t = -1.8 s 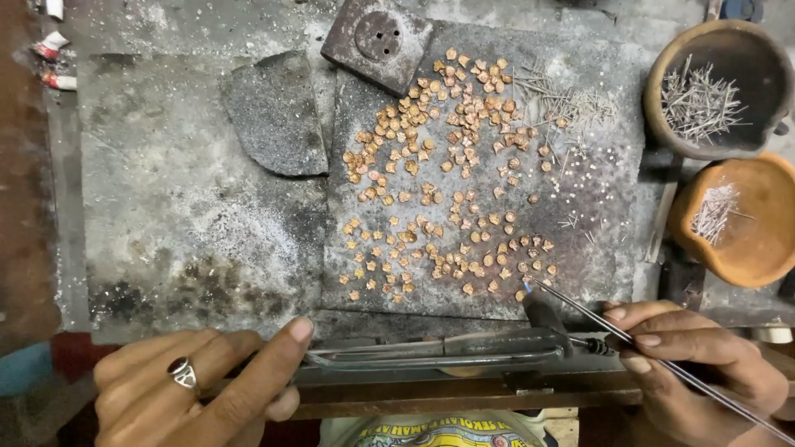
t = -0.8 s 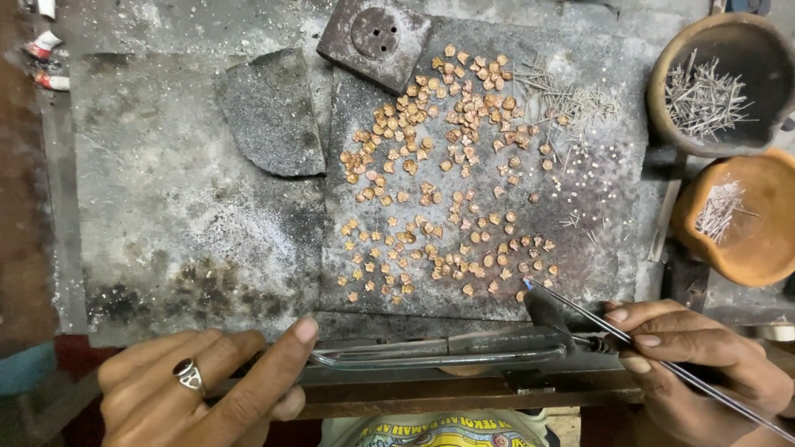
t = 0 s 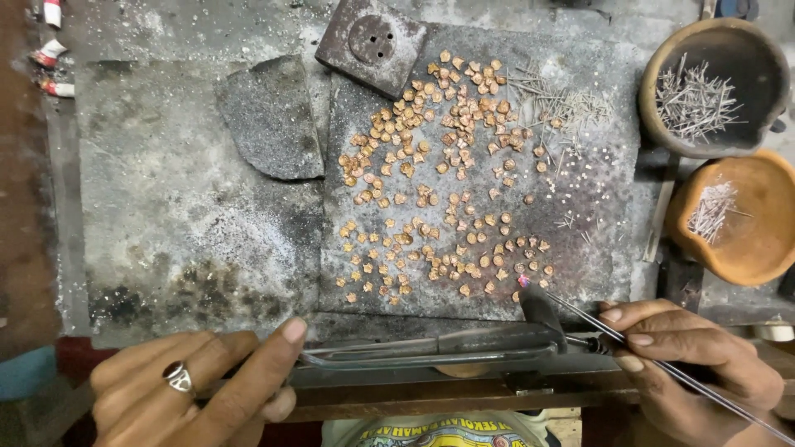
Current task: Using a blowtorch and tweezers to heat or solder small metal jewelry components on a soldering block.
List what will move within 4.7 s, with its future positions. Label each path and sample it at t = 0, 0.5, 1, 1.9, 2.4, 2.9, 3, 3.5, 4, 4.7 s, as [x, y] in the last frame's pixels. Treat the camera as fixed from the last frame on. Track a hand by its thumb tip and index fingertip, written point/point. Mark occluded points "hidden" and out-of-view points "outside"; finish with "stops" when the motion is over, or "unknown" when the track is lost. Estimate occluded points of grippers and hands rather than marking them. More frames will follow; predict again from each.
metal blowtorch: [417, 351] [330, 337] [349, 326] [453, 281] [439, 275] [466, 281] [476, 284] [485, 284] [477, 279] [472, 273]
long steel tweezers: [662, 364] [665, 374] [708, 348] [724, 314] [715, 287] [698, 320] [695, 320] [698, 319] [692, 312] [691, 310]
left hand: [275, 349]/[293, 325] [217, 398]/[180, 322] [219, 348]/[195, 343] [315, 302]/[325, 276] [288, 309]/[298, 271] [326, 308]/[334, 276] [338, 310]/[346, 276] [362, 315]/[364, 274] [345, 311]/[351, 274] [351, 314]/[348, 271]
right hand: [625, 359]/[636, 342] [611, 366]/[632, 344] [677, 334]/[701, 334] [689, 295]/[720, 299] [663, 260]/[680, 254] [644, 290]/[677, 285] [641, 294]/[675, 287] [649, 289]/[677, 286] [642, 290]/[675, 287] [643, 285]/[666, 282]

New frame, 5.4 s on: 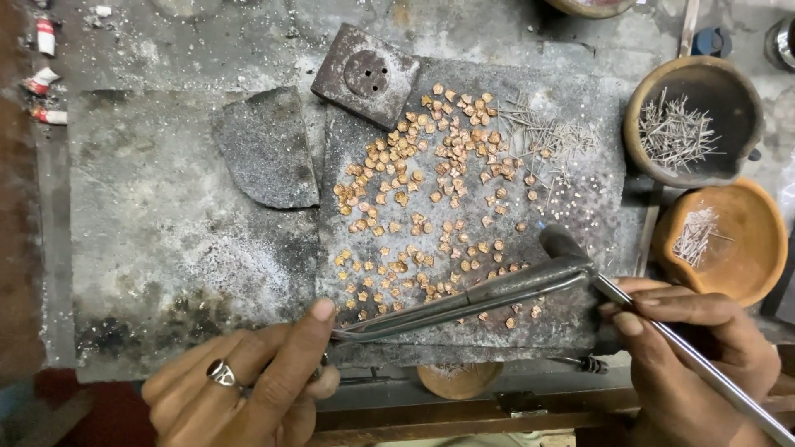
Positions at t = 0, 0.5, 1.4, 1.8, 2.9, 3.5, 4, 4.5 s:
metal blowtorch: [450, 305] [452, 311] [457, 314] [455, 315] [459, 318] [462, 316] [474, 320] [462, 322]
long steel tweezers: [671, 339] [673, 346] [684, 346] [686, 343] [681, 329] [684, 333] [683, 342] [690, 343]
left hand: [316, 339]/[327, 308] [315, 346]/[324, 310] [334, 362]/[331, 312] [330, 365]/[330, 314] [331, 357]/[338, 314] [348, 355]/[343, 311] [359, 363]/[355, 316] [338, 363]/[336, 317]
right hand: [623, 314]/[645, 312] [619, 322]/[646, 319] [638, 330]/[663, 323] [642, 329]/[666, 321] [644, 304]/[669, 303] [644, 311]/[669, 309] [642, 317]/[667, 317] [652, 321]/[673, 320]

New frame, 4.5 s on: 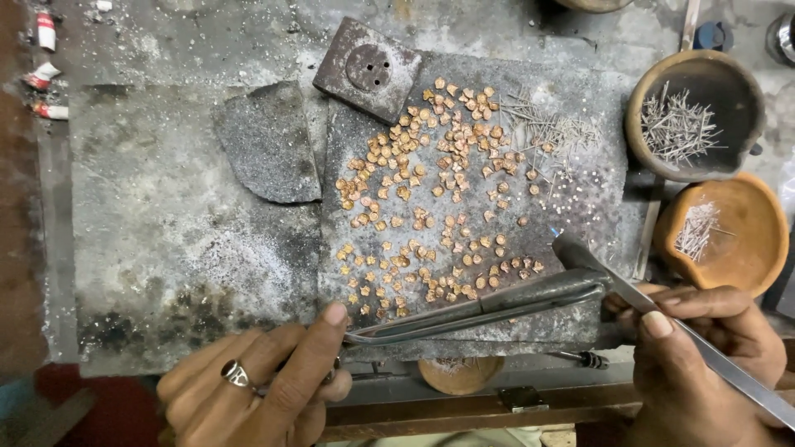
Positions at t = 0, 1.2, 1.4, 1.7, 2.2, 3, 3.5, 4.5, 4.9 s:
metal blowtorch: [465, 315] [497, 302] [509, 303] [514, 294] [517, 298] [512, 306] [395, 382] [397, 374] [398, 372]
long steel tweezers: [691, 338] [689, 335] [691, 336] [690, 333] [690, 333] [693, 336] [645, 377] [632, 377] [633, 377]
left hand: [340, 356]/[339, 310] [380, 347]/[375, 300] [396, 344]/[389, 302] [405, 334]/[398, 301] [410, 338]/[402, 300] [394, 349]/[387, 310] [248, 390]/[262, 358] [268, 380]/[276, 353] [269, 385]/[276, 354]
right hand: [653, 316]/[674, 314] [648, 307]/[676, 309] [645, 306]/[673, 307] [649, 305]/[678, 308] [647, 304]/[678, 308] [654, 312]/[680, 314] [614, 372]/[633, 363] [596, 367]/[615, 363] [594, 367]/[614, 363]

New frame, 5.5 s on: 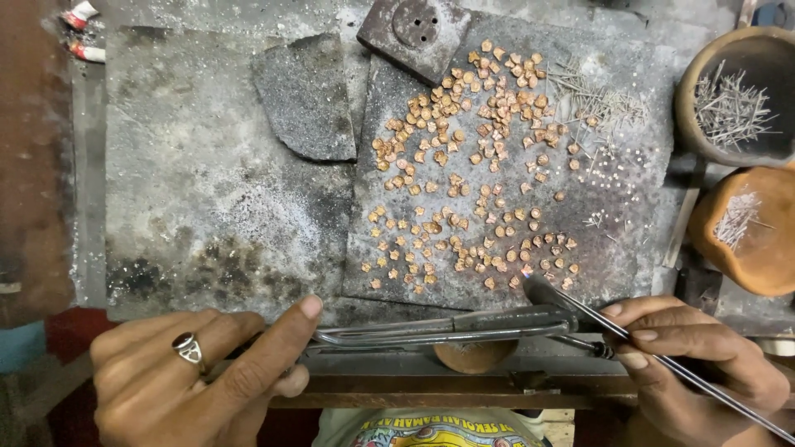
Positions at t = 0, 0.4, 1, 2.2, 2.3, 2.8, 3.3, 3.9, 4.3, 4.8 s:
metal blowtorch: [437, 330] [364, 299] [362, 294] [476, 283] [489, 279] [515, 281] [556, 279] [566, 281] stops
long steel tweezers: [666, 359] [665, 359] [728, 351] [742, 328] [748, 328] [757, 306] [741, 346] [740, 339] stops
left hand: [301, 338]/[316, 306] [199, 340]/[193, 274] [259, 357]/[234, 274] [324, 295]/[348, 266] [347, 298]/[362, 266] [371, 299]/[387, 267] [422, 296]/[437, 262] [449, 302]/[452, 266] [449, 311]/[453, 267] [451, 314]/[453, 268]
right hand: [626, 352]/[646, 342] [620, 351]/[642, 340] [694, 340]/[727, 343] [710, 329]/[732, 317] [709, 327]/[738, 317] [734, 309]/[730, 300] [705, 318]/[730, 312] [695, 315]/[721, 309] stops

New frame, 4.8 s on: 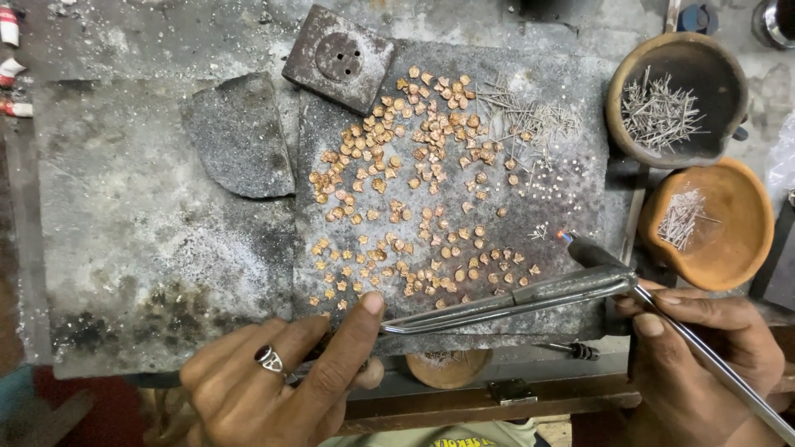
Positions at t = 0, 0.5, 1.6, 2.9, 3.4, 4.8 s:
metal blowtorch: [497, 307] [493, 310] [291, 349] [258, 441] [254, 437] [256, 426]
long steel tweezers: [689, 337] [690, 340] [592, 375] [487, 398] [481, 394] [480, 393]
left hand: [383, 347]/[380, 301] [376, 345]/[368, 305] [104, 413]/[126, 355] outside outside outside/[116, 443]
right hand: [647, 315]/[672, 309] [649, 316]/[674, 311] [573, 377]/[585, 364] [462, 387]/[475, 380] [458, 384]/[468, 374] [457, 385]/[467, 373]

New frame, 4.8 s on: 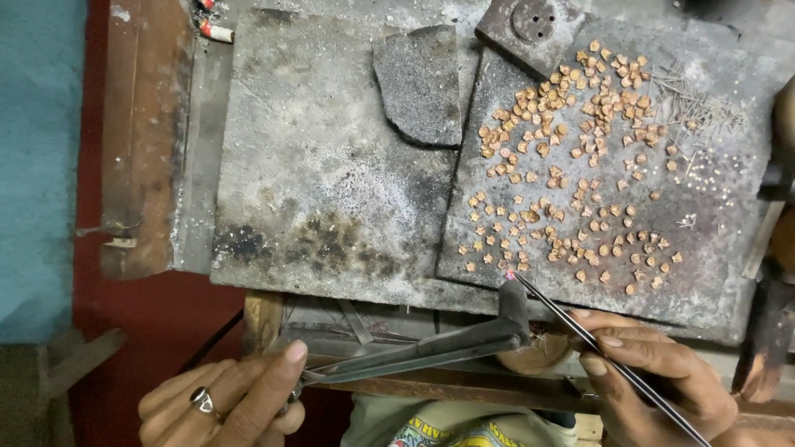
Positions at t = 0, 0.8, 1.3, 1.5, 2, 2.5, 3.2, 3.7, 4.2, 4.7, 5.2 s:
metal blowtorch: [410, 356] [356, 345] [510, 290] [556, 273] [563, 279] [554, 280] [547, 272] [542, 276] [548, 271] [640, 278] [655, 280]
long steel tweezers: [619, 366] [614, 367] outside outside outside outside outside outside outside outside outside
left hand: [282, 377]/[294, 345] [248, 382]/[232, 332] [357, 339]/[370, 271] [382, 286]/[421, 256] [403, 289]/[430, 257] [401, 292]/[428, 253] [400, 286]/[443, 246] [408, 299]/[438, 249] [404, 291]/[449, 243] [515, 279]/[534, 250] [526, 290]/[550, 249]
right hand: [589, 356]/[605, 346] [579, 364]/[604, 343] outside [794, 328]/outside [791, 317]/outside outside outside outside [790, 324]/outside [771, 334]/outside [766, 328]/[794, 328]

